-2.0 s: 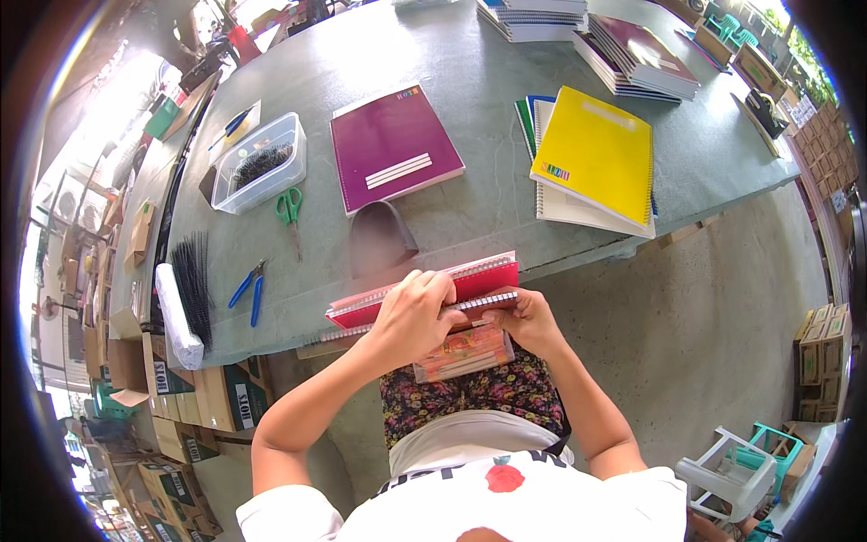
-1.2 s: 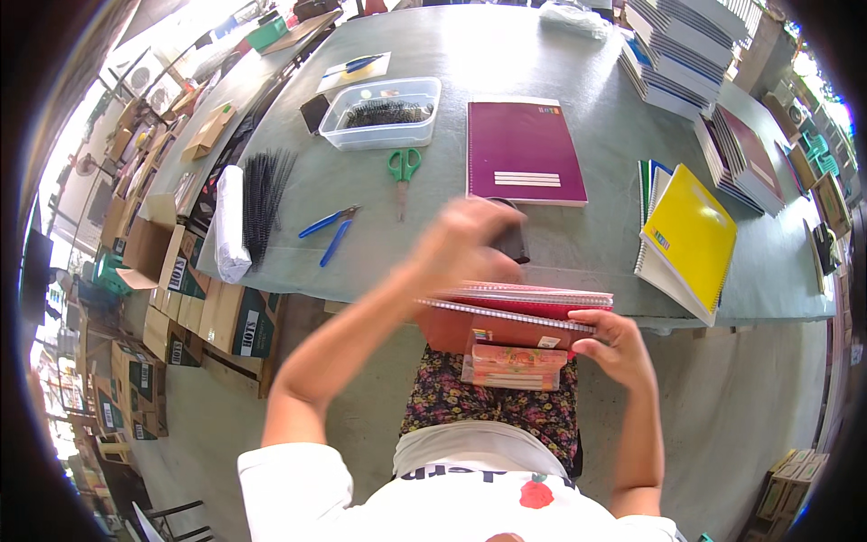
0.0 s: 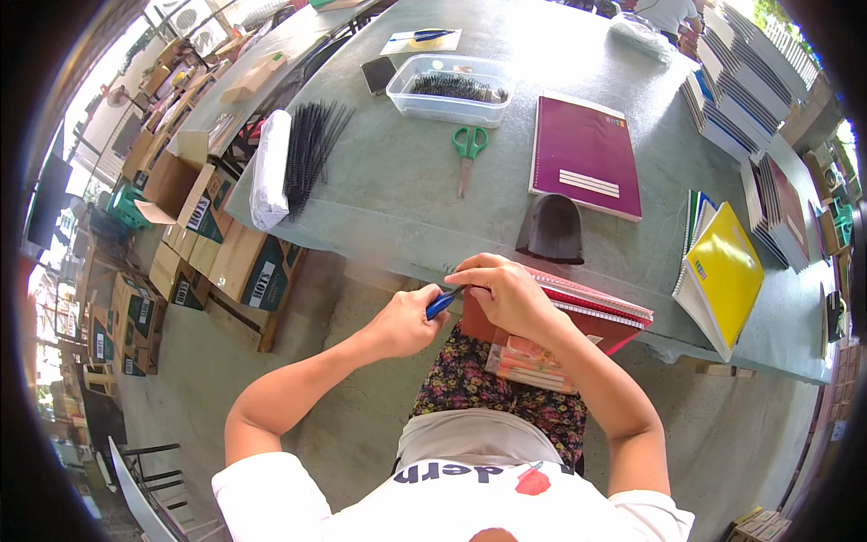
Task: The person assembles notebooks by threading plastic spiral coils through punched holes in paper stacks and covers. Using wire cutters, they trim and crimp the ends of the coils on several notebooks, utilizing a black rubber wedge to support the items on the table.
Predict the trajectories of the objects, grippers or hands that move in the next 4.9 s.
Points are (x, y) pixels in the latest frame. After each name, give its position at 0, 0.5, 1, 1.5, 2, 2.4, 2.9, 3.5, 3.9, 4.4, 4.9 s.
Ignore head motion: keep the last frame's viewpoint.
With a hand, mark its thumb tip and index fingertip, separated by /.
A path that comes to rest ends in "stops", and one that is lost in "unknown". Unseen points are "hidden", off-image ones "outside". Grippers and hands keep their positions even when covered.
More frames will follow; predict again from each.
brown spiral notebook: (572, 329) (569, 328) (561, 334) (533, 327) (789, 227) (720, 270) stops
pink spiral notebook: (572, 301) (572, 301) (572, 301) (572, 301) (572, 301) (572, 301) (572, 323) (570, 328) (577, 330) stops
blue-handled wire cutters: (442, 301) (444, 318) (450, 238) (418, 172) (402, 184) stops
left hand: (440, 315)/(436, 311) (453, 314)/(456, 329) (458, 264)/(453, 260) (433, 175)/(408, 170) (308, 165)/(300, 172) (272, 148)/(271, 150) (193, 175)/(213, 159) (469, 328)/(470, 293) (478, 333)/(469, 294) (485, 325)/(475, 282) (486, 323)/(478, 290)
right hand: (469, 294)/(450, 282) (472, 287)/(473, 276) (477, 326)/(479, 314) (602, 366)/(603, 355) (774, 248)/(778, 229) (617, 250)/(619, 238) (504, 295)/(504, 275) (508, 315)/(502, 288) (516, 320)/(501, 297) stops

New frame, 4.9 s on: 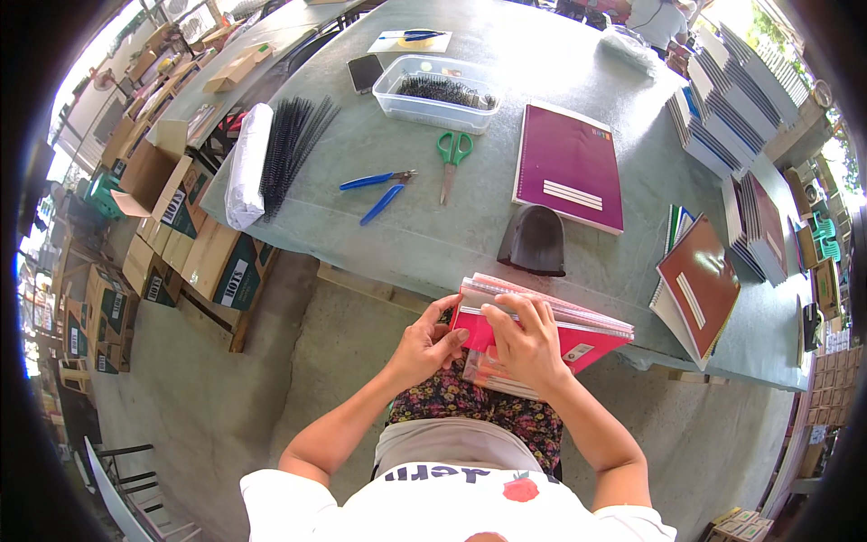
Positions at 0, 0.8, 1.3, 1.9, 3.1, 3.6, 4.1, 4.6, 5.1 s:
black plastic spiral coil: hidden (413, 339) (401, 350) (386, 364) (433, 306) (371, 365) (437, 304) (433, 301) (430, 303)
left hand: (465, 332)/(457, 299) (464, 296)/(470, 309) (472, 300)/(467, 307) (472, 346)/(448, 291) (432, 304)/(439, 301) (456, 311)/(453, 304) (450, 298)/(449, 301) (448, 296)/(445, 292) (425, 315)/(426, 300)
right hand: (495, 333)/(485, 307) (500, 329)/(500, 319) (497, 335)/(487, 314) (484, 308)/(486, 294) (453, 313)/(473, 302) (472, 309)/(469, 298) (472, 310)/(467, 298) (470, 311)/(464, 299) (463, 311)/(472, 305)

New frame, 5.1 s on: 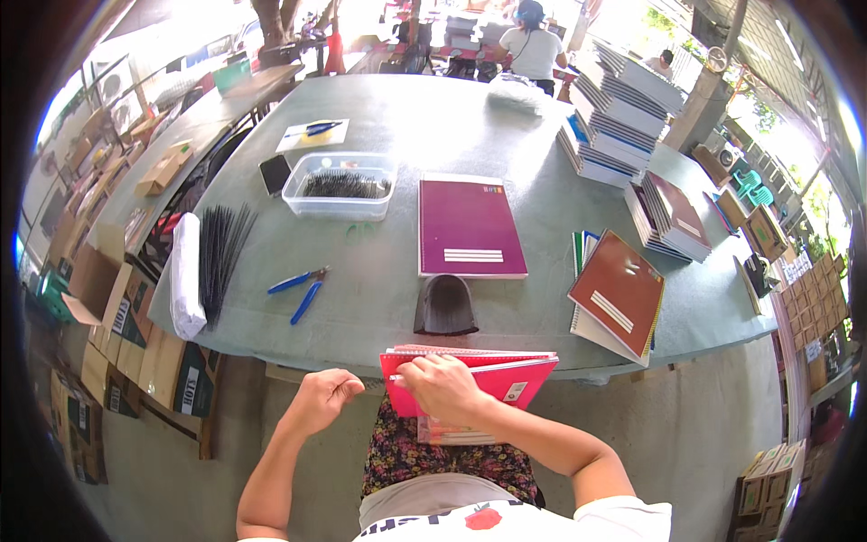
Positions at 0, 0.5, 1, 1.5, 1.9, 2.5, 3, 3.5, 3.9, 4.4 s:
pink spiral notebook: (481, 383) (476, 384) (471, 381) (477, 384) (460, 389) (455, 391) (462, 392) (465, 390) (473, 384) (492, 387)
black rubber wedge: (444, 306) (444, 306) (444, 306) (423, 295) (384, 383) (373, 376) (379, 375) (406, 384) (449, 400) (472, 392)
black plastic spiral coil: (366, 382) (359, 375) (353, 371) (372, 371) (387, 371) (410, 371) (383, 363) (352, 354) (417, 360) (444, 362)
left hand: (364, 393)/(362, 380) (363, 385)/(357, 378) (413, 285)/(398, 264) (392, 279)/(370, 240) (377, 387)/(381, 371) (376, 382)/(376, 370) (383, 373)/(377, 360) (401, 376)/(400, 362) (431, 382)/(439, 368) (456, 379)/(464, 364)
right hand: (396, 383)/(403, 375) (390, 377)/(395, 365) (389, 374)/(385, 364) (396, 375)/(389, 365) (468, 387)/(475, 380) (474, 380)/(467, 375) (475, 385)/(468, 377) (469, 382)/(468, 376) (517, 387)/(516, 382) (525, 379)/(517, 374)

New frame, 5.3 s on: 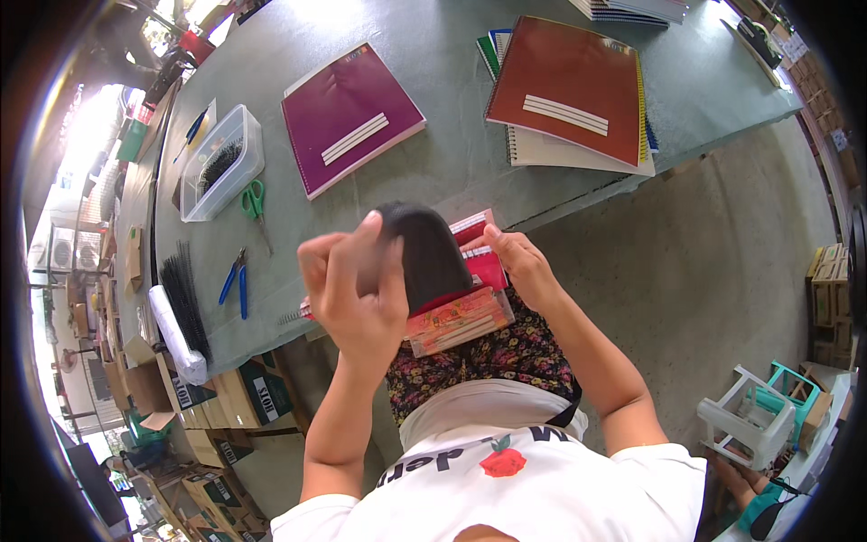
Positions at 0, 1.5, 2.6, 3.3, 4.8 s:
pink spiral notebook: (481, 268) (371, 315) (389, 304) (406, 294) (583, 86)
blue-handled wire cutters: (237, 279) (237, 279) (320, 337) (291, 331) (243, 277)
black rubber wedge: (419, 253) (357, 205) stops
black plastic spiral coil: (293, 318) (380, 287) (394, 274) (417, 263) hidden
left hand: (441, 273)/(447, 249) (284, 268)/(258, 224) (333, 352)/(340, 346) (316, 338)/(316, 339) (180, 319)/(174, 326)
right hand: (486, 228)/(457, 257) (449, 293)/(443, 259) (329, 316)/(311, 321) (339, 311)/(329, 303) (649, 117)/(642, 95)

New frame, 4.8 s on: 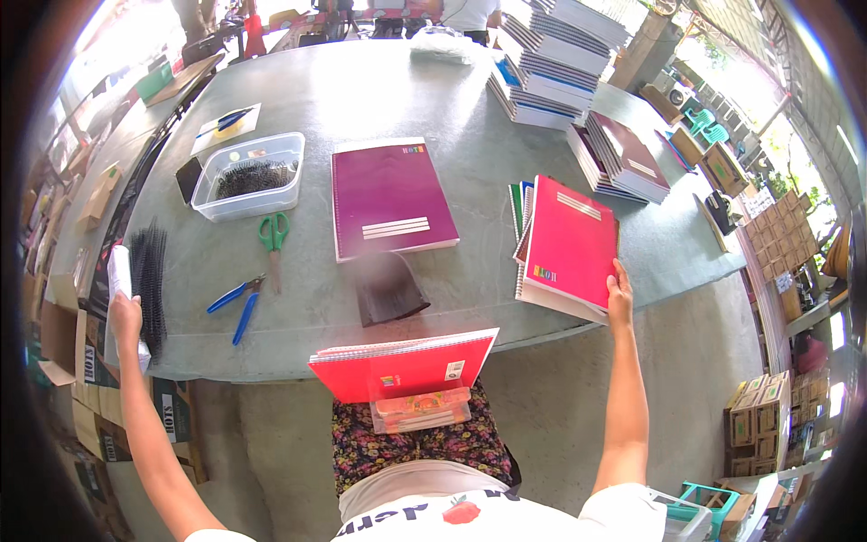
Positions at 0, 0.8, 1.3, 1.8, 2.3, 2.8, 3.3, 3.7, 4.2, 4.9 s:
red spiral notebook: (404, 369) (404, 369) (388, 377) (385, 383) (378, 389) (376, 390) (371, 387) (383, 383) (401, 375) (382, 382)
black rubber wedge: (389, 289) (389, 289) (389, 289) (389, 289) (389, 289) (389, 289) (389, 289) (389, 289) (389, 289) (328, 402)
black plastic spiral coil: hidden (220, 440) (258, 441) (313, 373) (307, 388) (314, 380) (297, 362) (316, 361) (317, 352) (302, 365)
left hand: (131, 296)/(121, 299) (191, 368)/(191, 332) (306, 377)/(302, 353) (319, 365)/(322, 376) (299, 351)/(313, 377) (326, 373)/(326, 380) (305, 365)/(303, 356) (306, 364)/(310, 371) (306, 347)/(301, 347) (304, 386)/(300, 364)
right hand: (612, 276)/(611, 258) (467, 311)/(463, 300) (331, 363)/(333, 348) (334, 363)/(335, 356) (333, 368)/(331, 357) (338, 368)/(329, 359) (330, 359)/(325, 343) (332, 360)/(334, 350) (326, 350)/(330, 345) (404, 353)/(408, 344)

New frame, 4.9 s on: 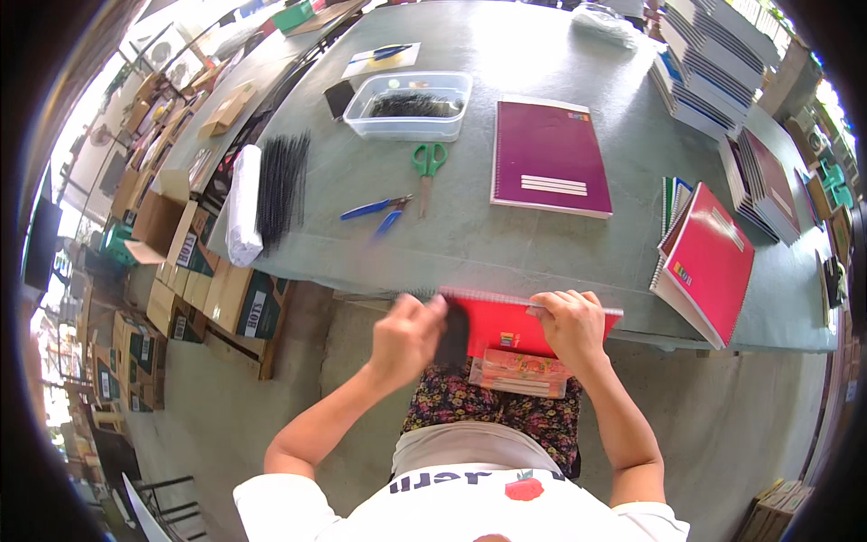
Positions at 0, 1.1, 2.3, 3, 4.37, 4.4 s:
red spiral notebook: (518, 327) (503, 329) (523, 329) (541, 330) (528, 365) (523, 365)
black rubber wedge: (448, 333) (456, 278) (489, 288) (533, 314) (555, 277) (550, 282)
black plastic spiral coil: (431, 293) (492, 307) (511, 302) (424, 277) (525, 381) (520, 381)
left hand: (429, 312)/(435, 288) (429, 285)/(431, 275) (481, 296)/(493, 282) (514, 305)/(531, 291) (513, 242)/(494, 211) (511, 248)/(491, 216)
right hand: (535, 311)/(541, 303) (527, 314)/(525, 309) (573, 329)/(578, 320) (576, 325)/(577, 316) (615, 333)/(585, 333) (600, 332)/(578, 334)

